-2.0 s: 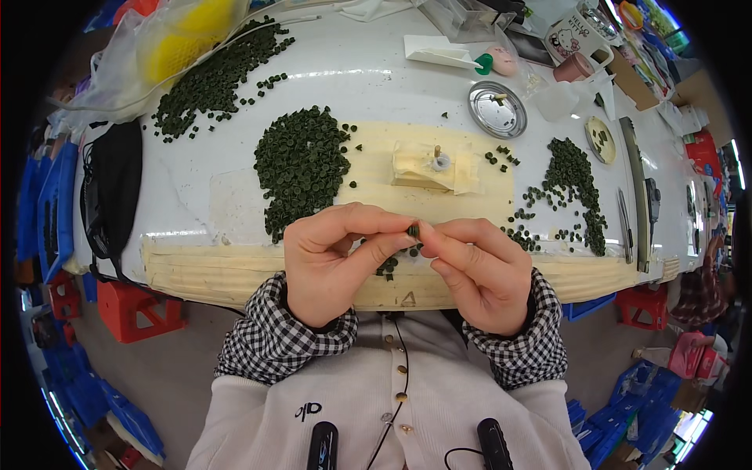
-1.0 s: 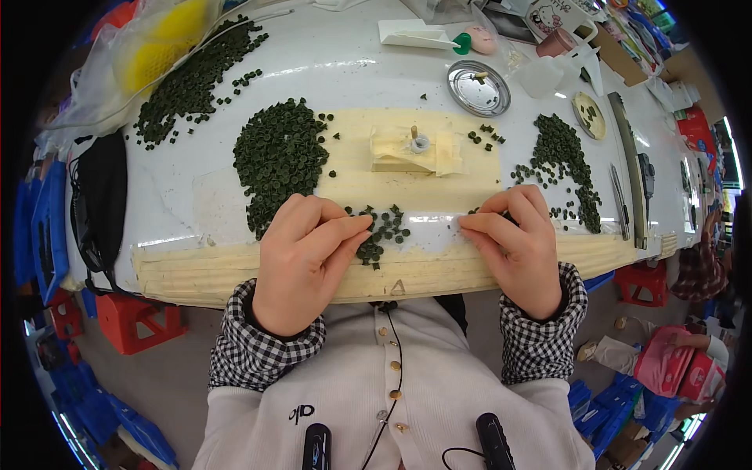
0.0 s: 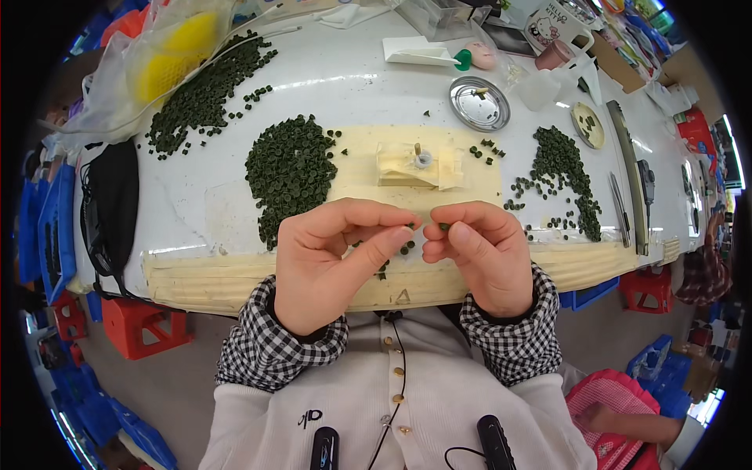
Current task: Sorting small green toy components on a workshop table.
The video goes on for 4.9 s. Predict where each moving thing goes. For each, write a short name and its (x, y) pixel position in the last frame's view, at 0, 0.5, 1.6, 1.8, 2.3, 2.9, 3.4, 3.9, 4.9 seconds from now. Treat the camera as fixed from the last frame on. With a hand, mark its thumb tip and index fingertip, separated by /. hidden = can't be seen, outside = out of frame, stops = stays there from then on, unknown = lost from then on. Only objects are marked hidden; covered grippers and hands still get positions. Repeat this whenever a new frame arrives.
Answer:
wood-handled glue needle: (417, 149) (417, 149) (417, 149) (417, 149) (417, 149) (417, 149) (417, 149) (417, 149) (421, 195)
small green toy piece: (410, 227) (402, 223) (407, 225) (407, 221) (404, 217) stops
small green toy piece: (444, 227) (431, 224) (414, 223) (411, 216) (407, 217) stops
left hand: (394, 238)/(402, 218) (390, 234)/(397, 210) (396, 240)/(395, 221) (388, 237)/(388, 221) (388, 234)/(390, 216) (388, 231)/(391, 207) (386, 231)/(391, 210) (378, 223)/(383, 205) (387, 231)/(389, 208)
right hand: (456, 229)/(435, 214) (437, 232)/(424, 213) (416, 241)/(409, 207) stops

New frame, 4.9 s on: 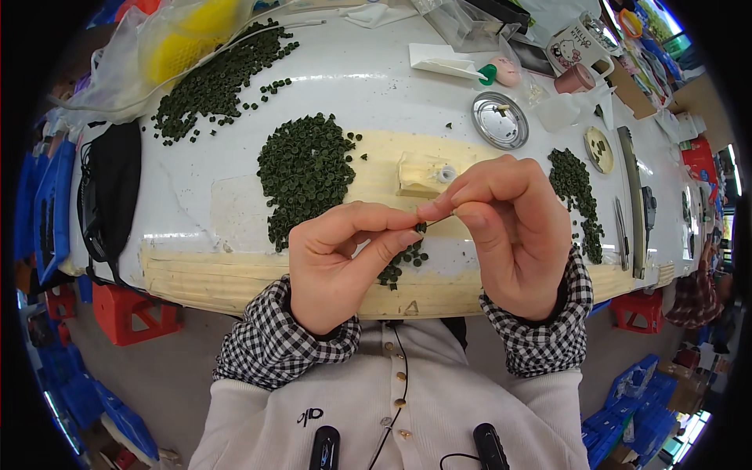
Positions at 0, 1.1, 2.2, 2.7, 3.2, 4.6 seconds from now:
wood-handled glue needle: (452, 214) (451, 161) stops
left hand: (405, 242)/(410, 220) (396, 237)/(404, 214) (400, 240)/(405, 217) (399, 239)/(407, 219) (401, 239)/(406, 219) (342, 240)/(347, 226)
right hand: (451, 207)/(458, 197) (428, 254)/(420, 216) (428, 258)/(422, 217) (429, 260)/(422, 220) (429, 258)/(423, 218) (500, 241)/(503, 229)

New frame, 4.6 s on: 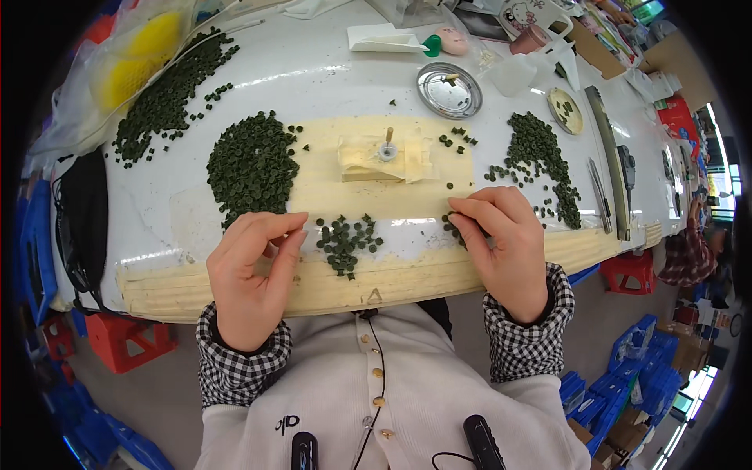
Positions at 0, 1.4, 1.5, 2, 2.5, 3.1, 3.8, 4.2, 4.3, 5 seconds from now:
small green toy piece: hidden hidden hidden (426, 224) (415, 213) (404, 212) (387, 215) (384, 219) (383, 219) (372, 212)
left hand: (293, 236)/(296, 220) (285, 220)/(278, 212) (289, 219)/(281, 209) (273, 217)/(269, 203) (359, 233)/(364, 204) (359, 229)/(364, 202) (366, 236)/(372, 209) (366, 240)/(370, 215) (364, 240)/(368, 215) (358, 234)/(363, 207)
right hand: (463, 216)/(464, 203) (447, 214)/(448, 205) (444, 217)/(445, 207) (428, 231)/(413, 209) (421, 221)/(405, 199) (405, 224)/(400, 202) (386, 229)/(390, 211) (385, 232)/(390, 217) (386, 233)/(390, 218) (382, 244)/(373, 217)

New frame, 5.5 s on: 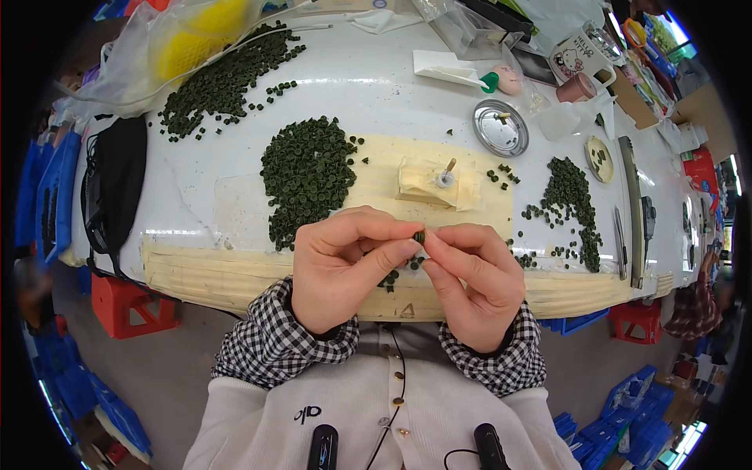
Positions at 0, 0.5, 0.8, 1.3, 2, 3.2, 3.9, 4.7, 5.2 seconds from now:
left hand: (406, 250)/(416, 227) (408, 252)/(419, 230) (407, 255)/(418, 233) (405, 258)/(414, 237) (399, 241)/(406, 220) (397, 240)/(404, 218) (396, 245)/(404, 223) (400, 249)/(409, 227) (405, 251)/(418, 229)
right hand: (424, 265)/(424, 237) (428, 266)/(426, 237) (430, 269)/(425, 240) (439, 271)/(433, 242) (466, 174)/(472, 164) (462, 173)/(468, 164) (423, 268)/(412, 225) (429, 271)/(418, 233) (446, 273)/(427, 236)

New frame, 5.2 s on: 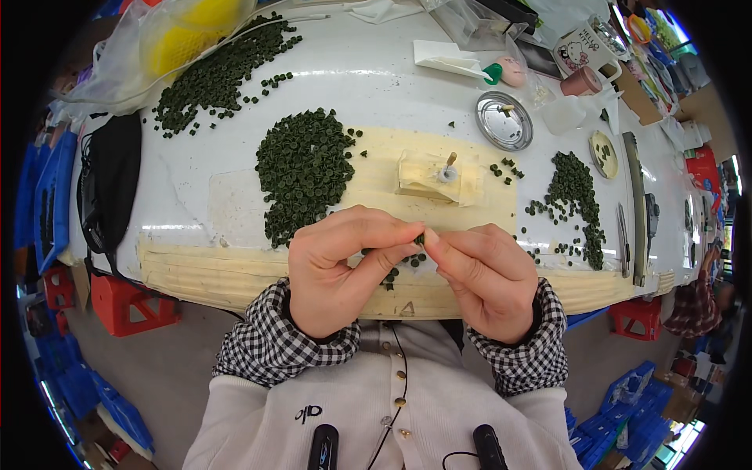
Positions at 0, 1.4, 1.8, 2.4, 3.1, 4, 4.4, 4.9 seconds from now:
translucent glue bottle: (564, 113) (564, 113) (564, 113) (564, 113) (578, 120) (551, 195) (555, 193) (561, 190)
left hand: (406, 249)/(419, 226) (406, 256)/(422, 227) (405, 254)/(421, 229) (378, 245)/(397, 226) (411, 262)/(410, 232) (426, 282)/(400, 240) (393, 249)/(379, 250) (334, 235)/(326, 238)
right hand: (447, 271)/(428, 233) (445, 270)/(432, 234) (448, 271)/(431, 236) (560, 215)/(566, 196) (571, 120)/(578, 111) (564, 209)/(562, 175) unknown

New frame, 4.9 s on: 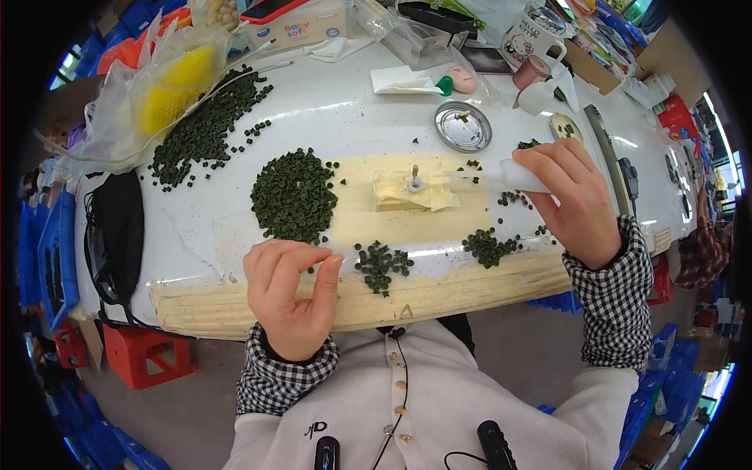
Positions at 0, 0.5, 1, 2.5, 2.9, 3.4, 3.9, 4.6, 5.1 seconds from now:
translucent glue bottle: (521, 175) (513, 173) (507, 175) (513, 113) stops
small green toy piece: hidden hidden hidden hidden (353, 250) (382, 251) (408, 247) (404, 241) (396, 242)
small green toy piece: hidden hidden hidden hidden hidden hidden (415, 240) (410, 237) (399, 240)
left hand: (328, 256)/(321, 259) (301, 279)/(291, 267) (311, 274)/(300, 270) (332, 273)/(327, 249) (347, 261)/(349, 233) (374, 262)/(378, 237) (399, 261)/(403, 235) (394, 253)/(401, 230) (385, 249)/(395, 232)
right hand: (536, 186)/(525, 157) (519, 189)/(510, 158) (527, 187)/(510, 156) (478, 252)/(481, 245) (472, 259)/(473, 244) (460, 251)/(467, 240) (418, 243)/(420, 232) (414, 251)/(416, 234) (411, 263)/(399, 239)

